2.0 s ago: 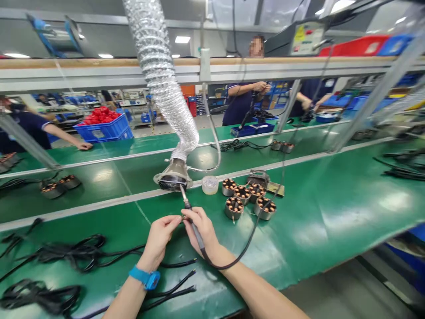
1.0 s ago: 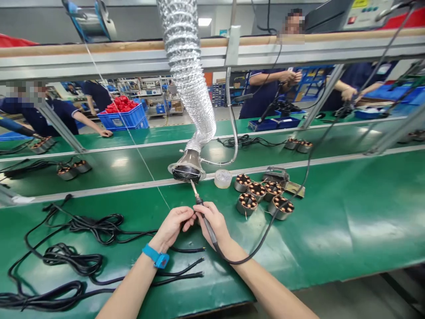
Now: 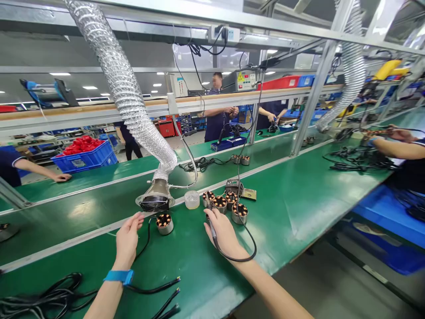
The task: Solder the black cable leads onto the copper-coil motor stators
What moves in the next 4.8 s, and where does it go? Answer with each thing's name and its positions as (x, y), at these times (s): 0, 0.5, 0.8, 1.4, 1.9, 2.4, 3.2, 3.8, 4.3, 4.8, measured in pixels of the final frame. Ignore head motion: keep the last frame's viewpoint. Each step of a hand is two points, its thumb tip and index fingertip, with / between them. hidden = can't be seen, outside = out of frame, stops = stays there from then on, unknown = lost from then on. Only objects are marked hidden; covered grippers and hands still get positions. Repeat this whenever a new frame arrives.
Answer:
soldering iron: (211, 227) (191, 243) (188, 241) (193, 239) (189, 238) (191, 240) (189, 240) (189, 245) (190, 244) (189, 241)
copper-coil motor stator: (211, 218) (190, 239) (178, 240) stops
bundled black cable: (27, 307) (27, 307) (27, 307) (27, 307) (27, 307) (27, 307) (27, 307) (27, 307) (27, 307) (16, 301)
thin solder wire: (103, 173) (114, 187) (109, 193) (101, 199) (103, 199) (106, 192) (107, 196) (102, 201) (101, 197) (113, 197)
left hand: (141, 217)/(142, 214) (167, 242)/(168, 243) (171, 244)/(171, 251) (166, 240)/(166, 253) (166, 232)/(170, 240) (172, 258)/(173, 266) (170, 253)/(170, 261) (165, 234)/(167, 246) (169, 234)/(170, 243) (167, 283)/(167, 280)
right hand: (210, 223)/(205, 213) (188, 242)/(181, 229) (185, 239)/(175, 227) (188, 240)/(183, 223) (181, 242)/(179, 226) (181, 242)/(180, 225) (178, 249)/(178, 226) (178, 253)/(178, 230) (177, 252)/(178, 229) (177, 249)/(178, 228)

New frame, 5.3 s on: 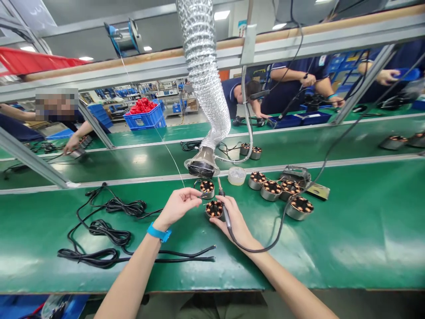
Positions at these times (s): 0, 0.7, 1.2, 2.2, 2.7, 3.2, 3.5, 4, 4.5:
soldering iron: (226, 214) (219, 203) (218, 206) (219, 208) (229, 207) (242, 206) (237, 206) stops
bundled black cable: (116, 206) (111, 205) (107, 205) (124, 205) (125, 202) (119, 202) stops
thin solder wire: (166, 146) (159, 146) (157, 148) (172, 150) (166, 150) (162, 152) stops
left hand: (202, 201)/(202, 198) (202, 201)/(201, 214) (203, 201)/(201, 205) (207, 207)/(202, 214) (203, 199)/(200, 204) stops
right hand: (214, 217)/(216, 197) (208, 199)/(208, 189) (207, 202)/(209, 194) (211, 207)/(208, 198) (219, 198)/(215, 191) (225, 198)/(220, 203) (221, 198)/(217, 204) (224, 196)/(219, 201) (221, 199)/(217, 203)

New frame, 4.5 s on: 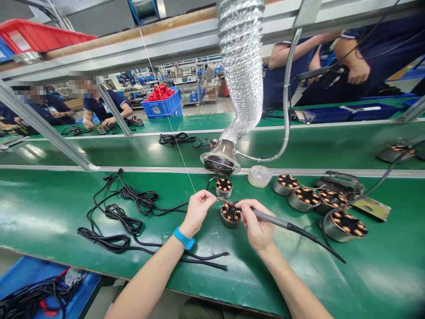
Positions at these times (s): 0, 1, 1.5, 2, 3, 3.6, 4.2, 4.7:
soldering iron: (264, 216) (269, 219) (255, 218) (234, 210) (254, 214) (269, 223) (273, 221) (272, 222)
left hand: (217, 198)/(215, 201) (216, 198)/(215, 201) (217, 198)/(215, 201) (218, 203)/(217, 207) (219, 207)/(213, 210) stops
right hand: (243, 204)/(237, 208) (250, 206)/(242, 208) (238, 205)/(232, 202) (225, 203)/(218, 192) (240, 204)/(234, 198) (249, 209)/(240, 216) (256, 209)/(245, 213) (252, 208)/(243, 214)

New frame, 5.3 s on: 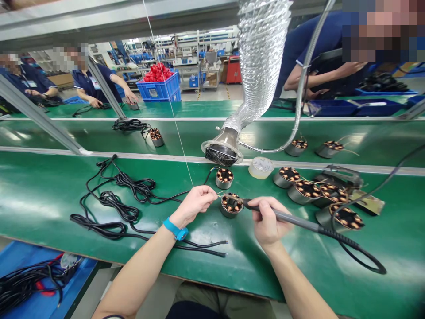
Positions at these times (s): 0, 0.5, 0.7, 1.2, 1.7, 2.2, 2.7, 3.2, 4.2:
soldering iron: (280, 215) (279, 217) (273, 216) (245, 206) (231, 209) (235, 212) (244, 217) (248, 210) (277, 234)
bundled black cable: (124, 180) (124, 180) (124, 180) (124, 179) (128, 184) (129, 187) (128, 184) (125, 182) (126, 179)
thin solder wire: (178, 130) (178, 130) (178, 130) (179, 129) (177, 122) (182, 125) (180, 120) (180, 128) (180, 131)
left hand: (219, 197)/(214, 199) (220, 196)/(214, 199) (220, 196)/(214, 199) (220, 198)/(216, 201) (226, 206)/(223, 201) (226, 203)/(218, 207) (224, 199)/(216, 205) stops
right hand: (262, 201)/(250, 204) (260, 201)/(248, 203) (255, 201)/(245, 201) (230, 196)/(227, 185) (225, 202)/(215, 191) (229, 208)/(220, 195) (233, 211)/(228, 198) (233, 201)/(234, 190) (259, 213)/(245, 218)

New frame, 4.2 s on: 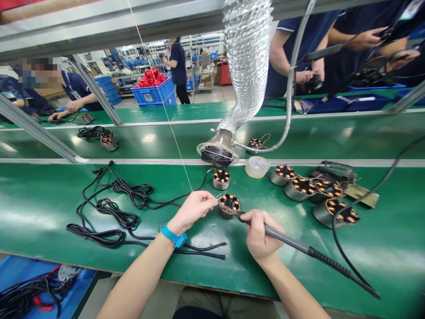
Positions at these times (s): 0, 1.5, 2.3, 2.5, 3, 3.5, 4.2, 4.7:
soldering iron: (274, 233) (281, 235) (283, 236) (283, 236) (285, 237) (282, 235) (272, 226) (241, 211)
thin solder wire: (174, 135) (174, 135) (175, 136) (175, 136) (176, 134) (174, 134) (180, 130) (193, 125)
left hand: (220, 201)/(214, 206) (221, 201)/(214, 207) (221, 202)/(214, 207) (221, 201)/(214, 207) (223, 205)/(215, 206) (220, 205)/(213, 210) (216, 199)/(210, 205) (224, 194)/(219, 195)
right hand: (255, 213)/(242, 219) (262, 214)/(247, 218) (264, 215)/(249, 218) (264, 214)/(249, 217) (265, 215)/(249, 217) (264, 214)/(248, 216) (257, 208)/(249, 204) (227, 203)/(231, 189)

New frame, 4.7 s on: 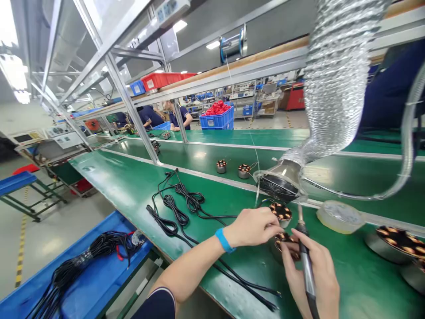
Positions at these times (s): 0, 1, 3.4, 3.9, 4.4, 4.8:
soldering iron: (305, 261) (300, 261) (362, 298) hidden hidden outside
copper-coil motor stator: (244, 171) (244, 171) hidden (264, 272) outside outside
copper-coil motor stator: (221, 166) (221, 166) hidden (241, 242) (374, 282) (373, 274)
thin solder wire: (256, 155) (216, 189) stops
left hand: (282, 232)/(274, 232) (268, 218)/(262, 219) unknown
right hand: (286, 244)/(293, 230) (285, 244)/(287, 230) (353, 275)/(358, 255) unknown

